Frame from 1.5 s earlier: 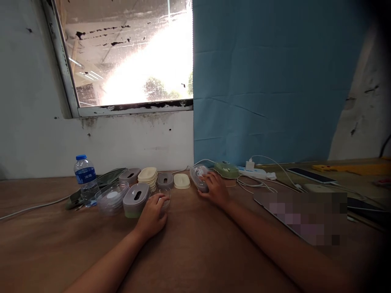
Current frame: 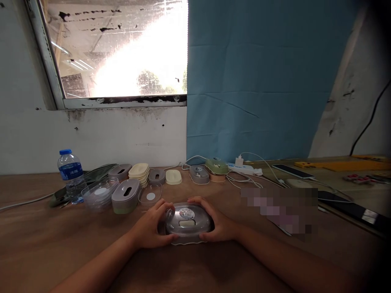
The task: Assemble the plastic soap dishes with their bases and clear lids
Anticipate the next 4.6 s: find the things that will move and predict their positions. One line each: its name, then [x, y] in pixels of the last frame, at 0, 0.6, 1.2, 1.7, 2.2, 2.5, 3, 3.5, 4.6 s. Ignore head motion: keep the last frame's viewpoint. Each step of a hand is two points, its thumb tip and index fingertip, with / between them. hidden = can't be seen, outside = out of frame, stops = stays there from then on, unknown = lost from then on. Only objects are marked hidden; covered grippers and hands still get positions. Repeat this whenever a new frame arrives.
clear lid with round sticker: [188, 218] [187, 214] [202, 182] [204, 184] [201, 183] [200, 183] [169, 189] [152, 192] [152, 193]
grey slotted soap dish: [188, 228] [187, 228] [191, 227] [191, 227] [191, 227] [191, 227] [191, 227] [191, 227] [199, 228]
left hand: [175, 238]/[176, 211] [174, 228]/[174, 206] [165, 216]/[172, 213] [164, 219]/[173, 215] [168, 224]/[180, 219] [177, 212]/[190, 200] [169, 204]/[174, 201] [155, 200]/[159, 198] [155, 205]/[158, 201]
right hand: [202, 239]/[191, 203] [200, 232]/[190, 204] [215, 183]/[207, 183] [218, 181]/[210, 188] unknown

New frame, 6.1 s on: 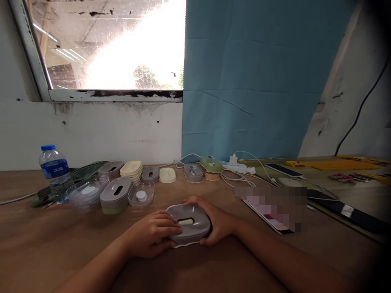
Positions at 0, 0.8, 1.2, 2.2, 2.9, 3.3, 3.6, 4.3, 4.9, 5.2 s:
grey slotted soap dish: [188, 224] [173, 182] [159, 162] [150, 171] stops
cream soap dish base: hidden [181, 225] [181, 223] [190, 218] [173, 171] [167, 169] [167, 170] stops
clear lid with round sticker: [193, 169] [193, 169] [193, 169] [193, 169] [193, 169] [193, 169] [193, 169] [193, 169] [187, 171] [190, 186]
grey slotted soap dish: [194, 173] [194, 173] [194, 173] [194, 173] [194, 173] [194, 173] [194, 173] [194, 173] [187, 175] [189, 192]
left hand: [174, 244]/[187, 234] [166, 187]/[168, 181] [163, 165]/[160, 165] [175, 218]/[179, 214] [140, 205]/[139, 203] [137, 206]/[137, 204] [138, 206]/[138, 204] [135, 205]/[135, 204] [136, 206]/[137, 206] [141, 206]/[143, 205]
right hand: [205, 246]/[187, 205] [200, 243]/[189, 191] [199, 244]/[187, 216] [213, 224]/[197, 218] [177, 183]/[174, 180] [167, 175]/[168, 171] unknown

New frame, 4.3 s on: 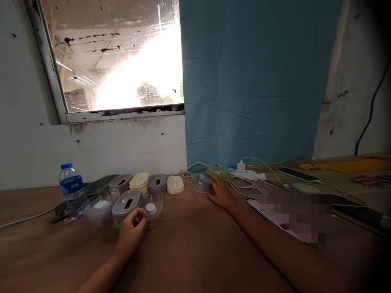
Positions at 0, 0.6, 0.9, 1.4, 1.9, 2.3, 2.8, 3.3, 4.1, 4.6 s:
clear lid with round sticker: [200, 180] [194, 181] [198, 197] [185, 234] [187, 226] [189, 211] [167, 205] [150, 204] stops
grey slotted soap dish: [201, 184] [194, 186] [197, 203] [185, 245] [187, 245] [187, 245] [187, 245] [187, 245] [189, 239] [189, 236]
left hand: [146, 218]/[145, 218] [147, 219]/[148, 219] [151, 219]/[153, 218] [172, 255]/[179, 221] [176, 233]/[178, 214] [179, 243]/[189, 237] [172, 227]/[173, 227] [157, 210]/[157, 214] [176, 264]/[181, 235] [177, 258]/[184, 240]
right hand: [208, 193]/[205, 179] [193, 187]/[196, 180] [202, 207]/[206, 197] [207, 262]/[199, 233] [202, 220]/[198, 213] [201, 208]/[200, 196] [200, 211]/[197, 205] [200, 227]/[196, 223] [205, 260]/[191, 214] [206, 255]/[197, 202]

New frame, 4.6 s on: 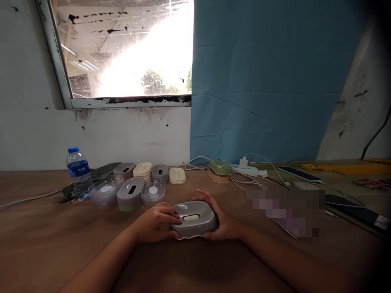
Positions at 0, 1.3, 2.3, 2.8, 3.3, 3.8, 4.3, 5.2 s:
grey slotted soap dish: [192, 220] [133, 180] [133, 183] [133, 183] [133, 183] [131, 182] stops
cream soap dish base: hidden [192, 215] [189, 210] [192, 189] [179, 168] [175, 172] stops
clear lid with round sticker: [220, 165] [220, 165] [220, 165] [220, 165] [220, 165] [220, 165] [220, 165] [204, 171]
green slotted soap dish: [220, 168] [220, 168] [220, 168] [220, 168] [220, 168] [220, 168] [220, 168] [202, 176]
left hand: [179, 239]/[185, 225] [139, 192]/[137, 188] [137, 193]/[136, 189] [137, 194]/[137, 189] [137, 194]/[138, 186] [138, 195]/[139, 184] [134, 194]/[138, 184] [140, 196]/[141, 180]
right hand: [206, 238]/[199, 192] [201, 239]/[198, 214] [206, 223]/[200, 218] [201, 200]/[198, 197] [182, 175]/[181, 173] [180, 178]/[178, 176] [197, 166]/[197, 161] [212, 184]/[218, 175]

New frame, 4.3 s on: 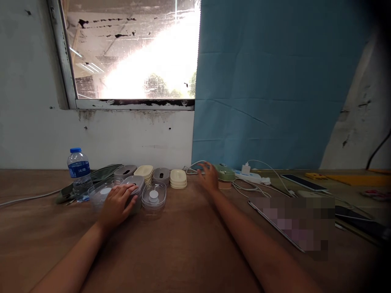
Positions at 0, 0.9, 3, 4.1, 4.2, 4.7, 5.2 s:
clear lid with round sticker: [225, 170] [207, 177] [192, 227] [198, 221] [203, 219] [198, 220] [161, 188]
green slotted soap dish: [225, 173] [205, 181] [193, 235] stops
left hand: [135, 197]/[139, 187] [141, 199]/[143, 184] [177, 245]/[179, 209] [181, 240]/[185, 217] [181, 240]/[186, 218] [182, 245]/[193, 243] [159, 205]/[164, 203]
right hand: [200, 171]/[199, 165] [215, 190]/[221, 181] [266, 197]/[266, 196] [214, 222]/[207, 206] [215, 212]/[209, 207] [211, 209]/[207, 210] [212, 212]/[208, 213]

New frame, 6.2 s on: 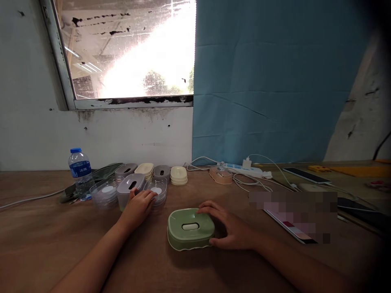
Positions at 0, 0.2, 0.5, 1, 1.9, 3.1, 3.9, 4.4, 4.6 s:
green slotted soap dish: [191, 229] [191, 229] [191, 229] [195, 226] [191, 220] [192, 210] [211, 185] [194, 168] [177, 158]
cream soap dish base: hidden hidden hidden hidden [192, 242] [189, 239] [190, 233] stops
left hand: [154, 199]/[158, 197] [154, 198]/[158, 197] [155, 199]/[159, 195] [179, 258]/[190, 236] [175, 233]/[181, 222] [173, 230]/[181, 215] [175, 258]/[184, 232] [174, 261]/[182, 238] [174, 261]/[182, 238]
right hand: [212, 246]/[198, 214] [214, 256]/[197, 210] [213, 251]/[198, 206] [212, 247]/[201, 202] [214, 253]/[200, 202] [212, 229]/[201, 210] [215, 195]/[219, 191] [197, 182]/[198, 173] [179, 168]/[179, 162]

